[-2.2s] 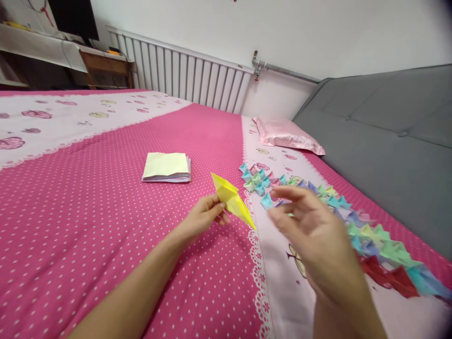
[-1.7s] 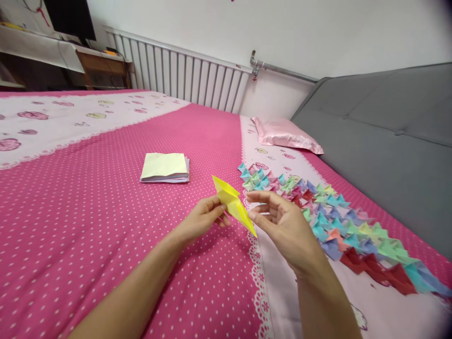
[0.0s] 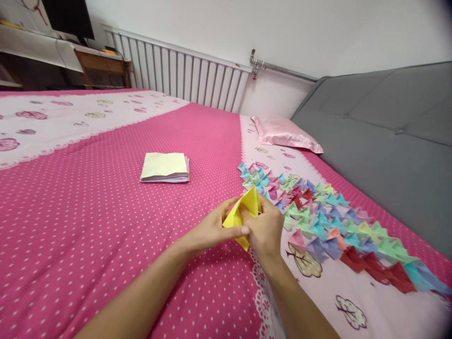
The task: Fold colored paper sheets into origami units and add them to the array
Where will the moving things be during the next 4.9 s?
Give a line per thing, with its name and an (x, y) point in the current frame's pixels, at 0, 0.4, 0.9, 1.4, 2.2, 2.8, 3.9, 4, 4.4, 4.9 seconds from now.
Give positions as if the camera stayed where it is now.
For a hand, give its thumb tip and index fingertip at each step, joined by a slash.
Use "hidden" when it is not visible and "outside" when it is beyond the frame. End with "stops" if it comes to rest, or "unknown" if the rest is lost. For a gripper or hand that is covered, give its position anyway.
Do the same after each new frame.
yellow origami paper: (242, 215) (235, 216) (227, 204) (226, 203) (239, 211) (236, 204) (232, 211) (232, 210) (228, 205) (217, 202)
left hand: (250, 227)/(251, 200) (235, 216)/(242, 202) (219, 200)/(228, 192) (233, 208)/(235, 198) (244, 225)/(245, 223) (243, 219)/(242, 219) (231, 199)/(238, 206) (231, 199)/(238, 205) (224, 196)/(233, 199) (212, 187)/(233, 188)
right hand: (245, 204)/(243, 203) (245, 206)/(237, 194) (247, 209)/(226, 189) (240, 206)/(229, 195) (248, 194)/(247, 198) (239, 200)/(238, 203) (241, 199)/(240, 200) (243, 197)/(239, 198) (256, 189)/(250, 187) (208, 225)/(214, 190)

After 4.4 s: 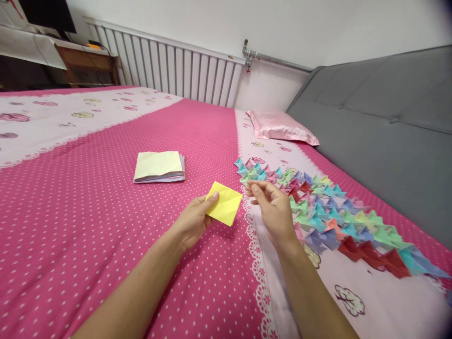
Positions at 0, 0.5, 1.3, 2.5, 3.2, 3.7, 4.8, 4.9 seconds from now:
yellow origami paper: (225, 203) (213, 201) (215, 203) (219, 206) (222, 204) (228, 201) stops
left hand: (220, 194)/(229, 197) (207, 186)/(229, 186) (219, 193)/(230, 191) (217, 199)/(222, 197) (219, 198)/(226, 196) (227, 203)/(235, 195) (228, 200)/(234, 201) (226, 198)/(234, 200)
right hand: (252, 186)/(246, 183) (205, 225)/(209, 188) (205, 222)/(217, 185) (233, 213)/(225, 199) (233, 209)/(221, 199) (231, 198)/(230, 196) (229, 201)/(242, 191) (229, 201)/(238, 191)

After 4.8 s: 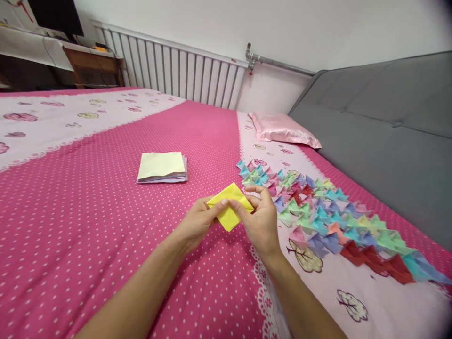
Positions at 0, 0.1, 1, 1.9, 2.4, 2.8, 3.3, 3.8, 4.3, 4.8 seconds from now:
yellow origami paper: (230, 204) (230, 204) (229, 205) (235, 217) (237, 205) (225, 197) (241, 207) (228, 218) (220, 209) (222, 208)
left hand: (231, 201)/(238, 202) (229, 199)/(237, 201) (228, 197)/(236, 201) (225, 196)/(241, 208) (239, 215)/(239, 204) (220, 192)/(219, 192) (213, 188)/(236, 212) (224, 203)/(229, 206) (215, 198)/(220, 197) (215, 196)/(221, 197)
right hand: (233, 202)/(245, 192) (233, 202)/(242, 192) (245, 193)/(238, 189) (245, 193)/(241, 205) (250, 189)/(245, 192) (234, 205)/(235, 203) (242, 202)/(242, 199) (242, 199)/(233, 194) (238, 211)/(230, 202) (240, 213)/(230, 206)

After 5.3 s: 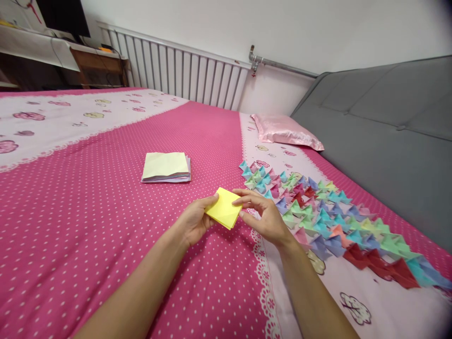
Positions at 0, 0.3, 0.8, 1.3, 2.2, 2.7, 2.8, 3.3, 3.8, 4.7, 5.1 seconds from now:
yellow origami paper: (225, 208) (226, 208) (229, 208) (232, 210) (233, 213) (235, 220) (232, 213) (229, 208) (228, 207) (229, 215) (231, 221)
left hand: (219, 197)/(225, 197) (221, 196)/(226, 197) (223, 198)/(230, 199) (225, 196)/(235, 201) (235, 207)/(240, 210) (235, 206)/(240, 215) (228, 201)/(234, 207) (222, 196)/(227, 198) (225, 198)/(233, 200) (235, 206)/(238, 213) (235, 205)/(233, 219)
right hand: (242, 214)/(233, 205) (243, 214)/(233, 206) (239, 212)/(232, 205) (233, 205)/(234, 202) (242, 198)/(238, 195) (245, 196)/(240, 197) (249, 195)/(242, 188) (241, 208)/(234, 203) (238, 203)/(239, 201) (235, 208)/(239, 204) (242, 202)/(246, 197)

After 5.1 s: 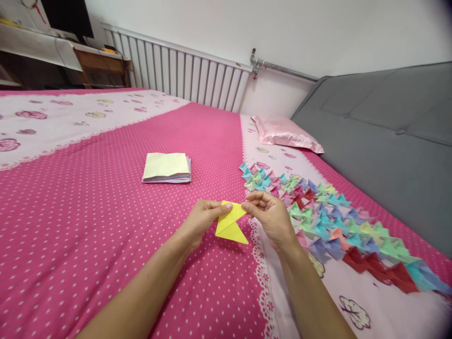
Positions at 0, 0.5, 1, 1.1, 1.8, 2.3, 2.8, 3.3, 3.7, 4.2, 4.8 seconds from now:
yellow origami paper: (231, 222) (251, 239) (234, 193) (233, 192) (235, 199) (231, 198) (233, 201) (232, 197) (233, 197) (240, 201) (233, 198)
left hand: (235, 207)/(234, 221) (242, 231)/(240, 238) (229, 200)/(231, 200) (228, 199)/(231, 199) (237, 210)/(238, 204) (237, 208)/(234, 199) (238, 210)/(237, 210) (238, 204)/(229, 210) (237, 208)/(232, 212) (240, 209)/(237, 213) (232, 199)/(232, 203)
right hand: (243, 204)/(246, 199) (242, 206)/(244, 197) (254, 195)/(256, 185) (249, 199)/(251, 187) (240, 204)/(240, 190) (244, 201)/(238, 196) (243, 201)/(241, 198) (249, 199)/(243, 197) (246, 200)/(241, 200) (245, 201)/(245, 206) (242, 204)/(237, 201)

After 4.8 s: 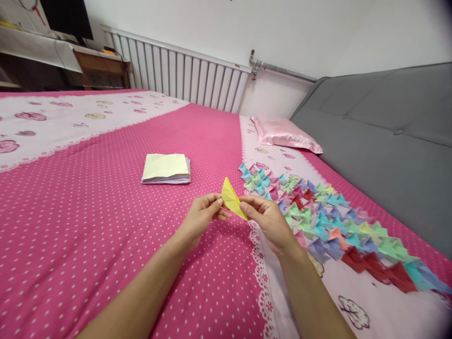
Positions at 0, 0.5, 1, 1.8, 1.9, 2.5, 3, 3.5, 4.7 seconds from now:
yellow origami paper: (232, 199) (239, 207) (243, 212) (232, 213) (231, 208) (232, 211) (232, 207) (236, 212) (236, 221)
left hand: (230, 200)/(231, 204) (232, 207)/(236, 210) (237, 208)/(244, 211) (232, 213)/(241, 195) (229, 212)/(237, 191) (239, 217)/(232, 188) (240, 211)/(230, 190) (246, 223)/(241, 233) (238, 211)/(236, 227)
right hand: (240, 205)/(236, 201) (238, 209)/(232, 197) (238, 208)/(234, 203) (243, 210)/(228, 200) (246, 209)/(229, 201) (233, 209)/(230, 199) (231, 210)/(230, 208) (238, 203)/(235, 209) (239, 203)/(231, 206)

